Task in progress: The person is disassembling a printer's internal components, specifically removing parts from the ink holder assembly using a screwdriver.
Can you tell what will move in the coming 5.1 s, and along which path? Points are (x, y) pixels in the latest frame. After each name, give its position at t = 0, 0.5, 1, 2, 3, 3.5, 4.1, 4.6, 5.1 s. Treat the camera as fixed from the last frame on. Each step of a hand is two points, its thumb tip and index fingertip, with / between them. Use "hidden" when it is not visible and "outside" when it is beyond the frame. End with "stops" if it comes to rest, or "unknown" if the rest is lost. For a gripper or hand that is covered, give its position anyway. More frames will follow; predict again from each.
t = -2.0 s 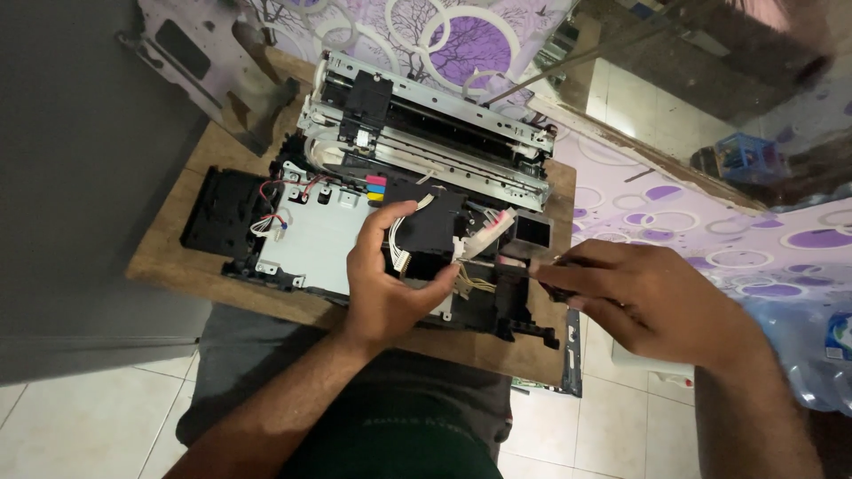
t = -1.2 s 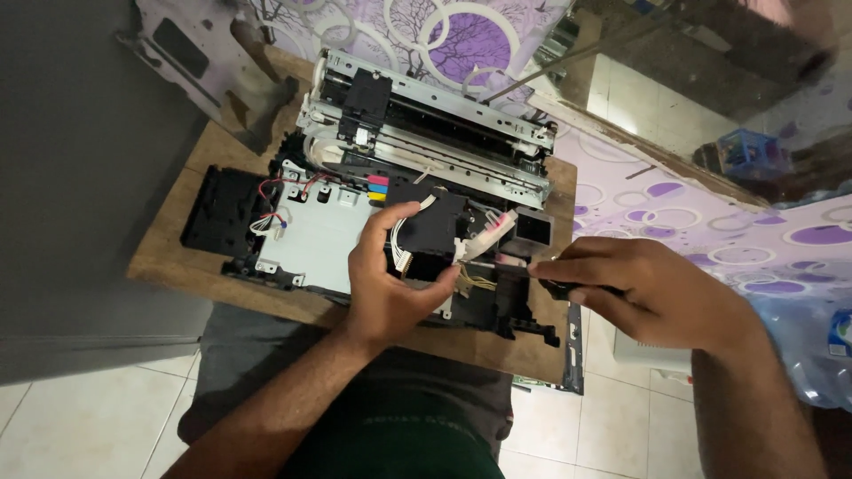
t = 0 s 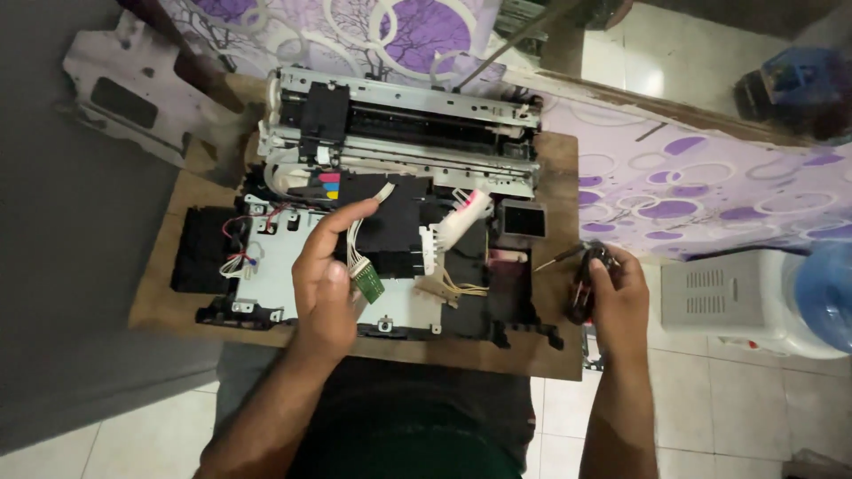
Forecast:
black and red multi-bit screwdriver: (586, 283) (582, 317) (583, 256) (583, 253) (571, 260) stops
black ink holder assembly with white wires and clear damper: (389, 228) (379, 214) (388, 221) (394, 241) (402, 238) (398, 239) (368, 219) (337, 210) (320, 214)
left hand: (339, 264)/(372, 204) (338, 246)/(358, 191) (328, 252)/(337, 190) (350, 271)/(357, 261) (369, 310)/(374, 277) (385, 280)/(332, 192) (344, 227)/(350, 192) (306, 229)/(319, 191) (291, 245)/(301, 197)
right hand: (594, 264)/(605, 248) (575, 295)/(600, 290) (568, 258)/(602, 231) (565, 266)/(603, 239) (443, 264)/(479, 208) (444, 264)/(482, 205) (435, 290)/(482, 211) (426, 315)/(461, 243) (365, 310)/(392, 257)

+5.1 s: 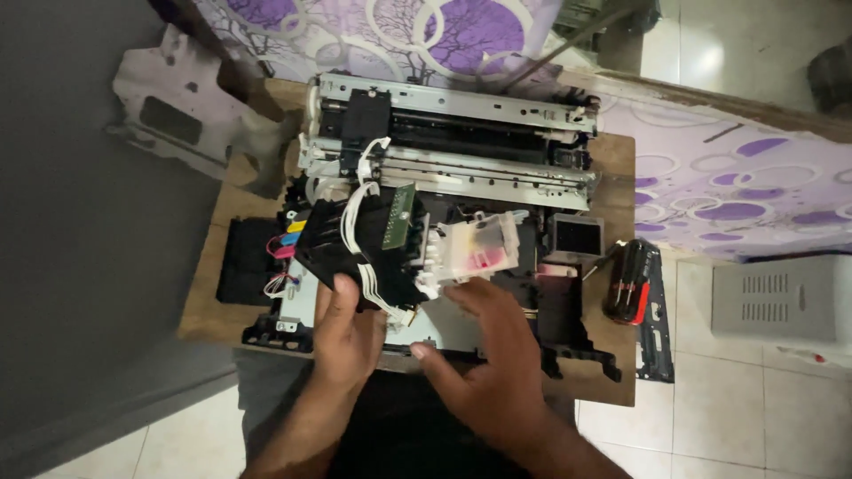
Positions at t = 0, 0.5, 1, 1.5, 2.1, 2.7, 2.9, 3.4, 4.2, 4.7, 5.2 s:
black ink holder assembly with white wires and clear damper: (370, 243) (370, 246) (365, 243) (380, 258) (371, 264) (362, 259) (358, 259) (351, 254) (349, 246) stops
left hand: (343, 279)/(350, 224) (339, 278)/(353, 222) (334, 275)/(353, 225) (366, 308)/(364, 270) (360, 314)/(375, 280) (352, 308)/(371, 267) (351, 306)/(368, 254) (346, 301)/(362, 256) (350, 298)/(360, 241) (354, 295)/(371, 238) (349, 298)/(371, 257)
right hand: (418, 346)/(446, 289) (386, 345)/(427, 294) (387, 325)/(434, 305) (444, 377)/(450, 355) (423, 325)/(432, 287) (412, 321)/(438, 274) (412, 314)/(434, 279) (403, 306)/(412, 273) (401, 288)/(385, 280) (394, 284)/(379, 271) (388, 317)/(395, 285)

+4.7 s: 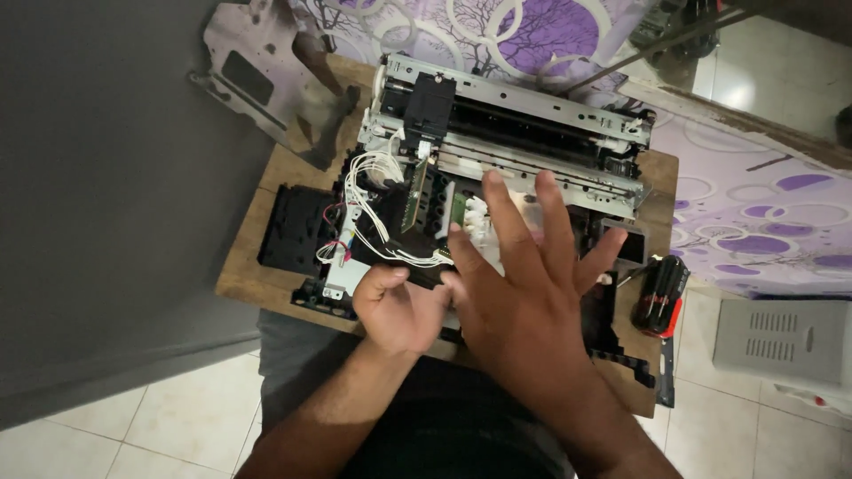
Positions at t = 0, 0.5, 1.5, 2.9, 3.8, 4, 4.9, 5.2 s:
black ink holder assembly with white wires and clear damper: (409, 217) (412, 219) (424, 231) (417, 236) (413, 229) (420, 224) (436, 225) (446, 230)
left hand: (404, 271)/(426, 218) (400, 272)/(428, 234) (468, 290)/(443, 233) (461, 297)/(419, 239) (439, 293)/(412, 244) (446, 278)/(432, 256) (462, 278)/(437, 210) (477, 286)/(447, 210)
right hand: (459, 260)/(452, 244) (449, 292)/(460, 261) (484, 323)/(504, 245) (490, 267)/(487, 272) (487, 299)/(488, 289) (505, 298)/(503, 281) (519, 244)/(515, 243) (507, 258)/(503, 263)

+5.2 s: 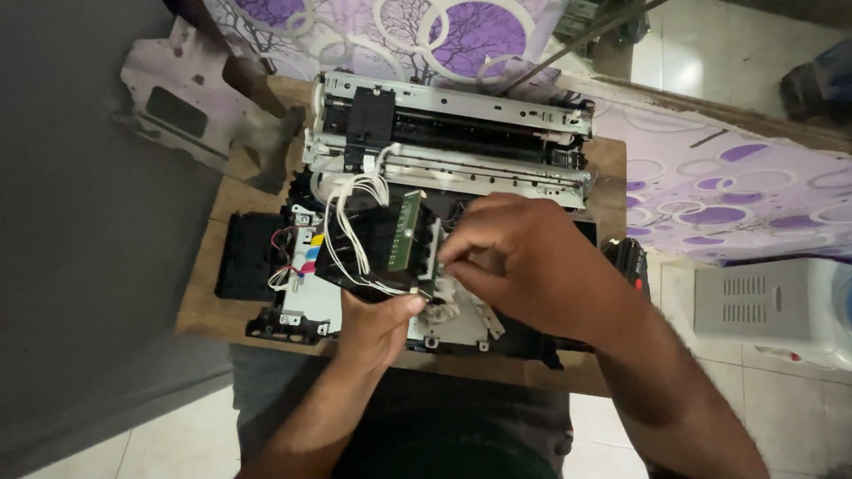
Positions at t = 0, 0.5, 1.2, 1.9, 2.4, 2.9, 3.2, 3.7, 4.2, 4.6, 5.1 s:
black ink holder assembly with white wires and clear damper: (385, 246) (404, 248) (405, 249) (399, 243) (398, 243) (397, 246) (398, 246) (398, 247) (401, 248) stops
left hand: (424, 296)/(390, 224) (442, 306)/(403, 240) (442, 302)/(402, 234) (439, 297)/(407, 228) (436, 296)/(400, 228) (436, 299)/(395, 227) (435, 299)/(400, 235) (436, 301)/(387, 229) (440, 302)/(412, 243) (441, 306)/(421, 262) (444, 307)/(407, 246)
right hand: (442, 268)/(438, 273) (463, 261)/(468, 249) (467, 268)/(464, 235) (454, 265)/(460, 266) (456, 265)/(462, 272) (458, 267)/(456, 264) (462, 268)/(461, 265) (461, 260)/(463, 260) (466, 265)/(467, 271) (462, 270)/(465, 272) (462, 272)/(464, 276)

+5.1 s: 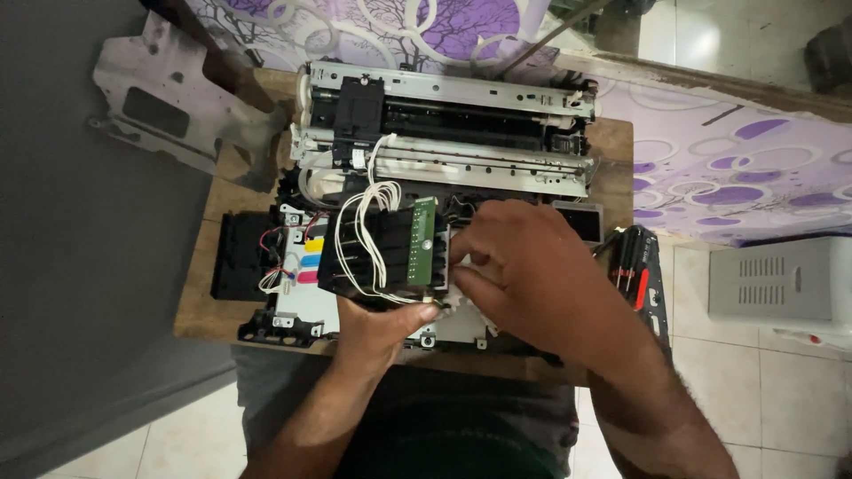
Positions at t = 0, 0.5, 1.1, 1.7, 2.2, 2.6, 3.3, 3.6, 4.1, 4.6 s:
left hand: (438, 307)/(399, 244) (431, 306)/(398, 248) (434, 303)/(391, 231) (440, 306)/(413, 249) (429, 304)/(394, 243) (431, 305)/(395, 233) (440, 312)/(408, 262) (436, 310)/(397, 241) (427, 302)/(391, 231) (426, 298)/(381, 219)
right hand: (453, 273)/(456, 277) (456, 269)/(458, 277) (450, 275)/(454, 276) (455, 275)/(463, 280) (454, 264)/(460, 278) (468, 251)/(457, 237) (464, 258)/(462, 260) (537, 237)/(541, 242) (467, 268)/(457, 264) (460, 247)/(459, 249)

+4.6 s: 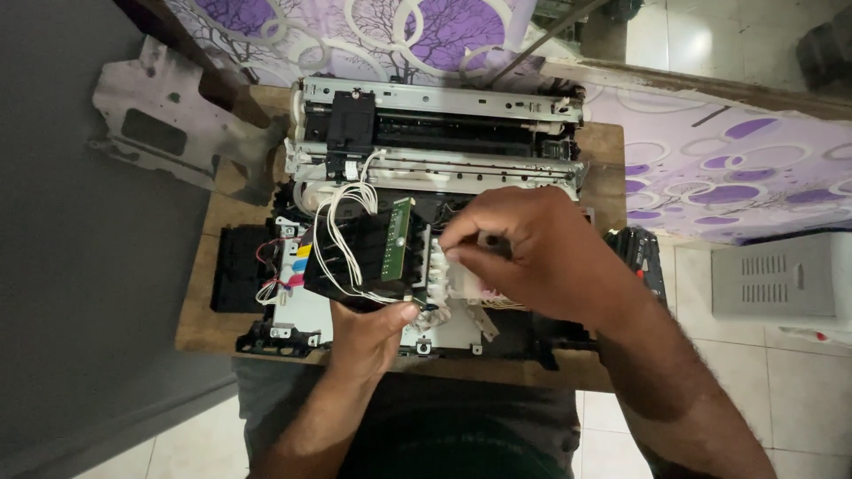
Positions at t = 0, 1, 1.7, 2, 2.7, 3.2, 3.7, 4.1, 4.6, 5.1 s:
left hand: (417, 304)/(373, 228) (421, 301)/(375, 227) (418, 302)/(370, 226) (421, 302)/(371, 229) (417, 300)/(373, 230) (423, 304)/(376, 228) (428, 307)/(387, 241) (425, 305)/(384, 241) (427, 306)/(382, 237) (416, 312)/(362, 238)
right hand: (446, 253)/(445, 255) (433, 274)/(437, 233) (428, 278)/(426, 243) (428, 274)/(433, 272) (431, 277)/(435, 271) (436, 276)/(439, 279) (438, 281)/(440, 282) (436, 276)/(438, 273) (439, 267)/(441, 276) (662, 287)/(674, 269)

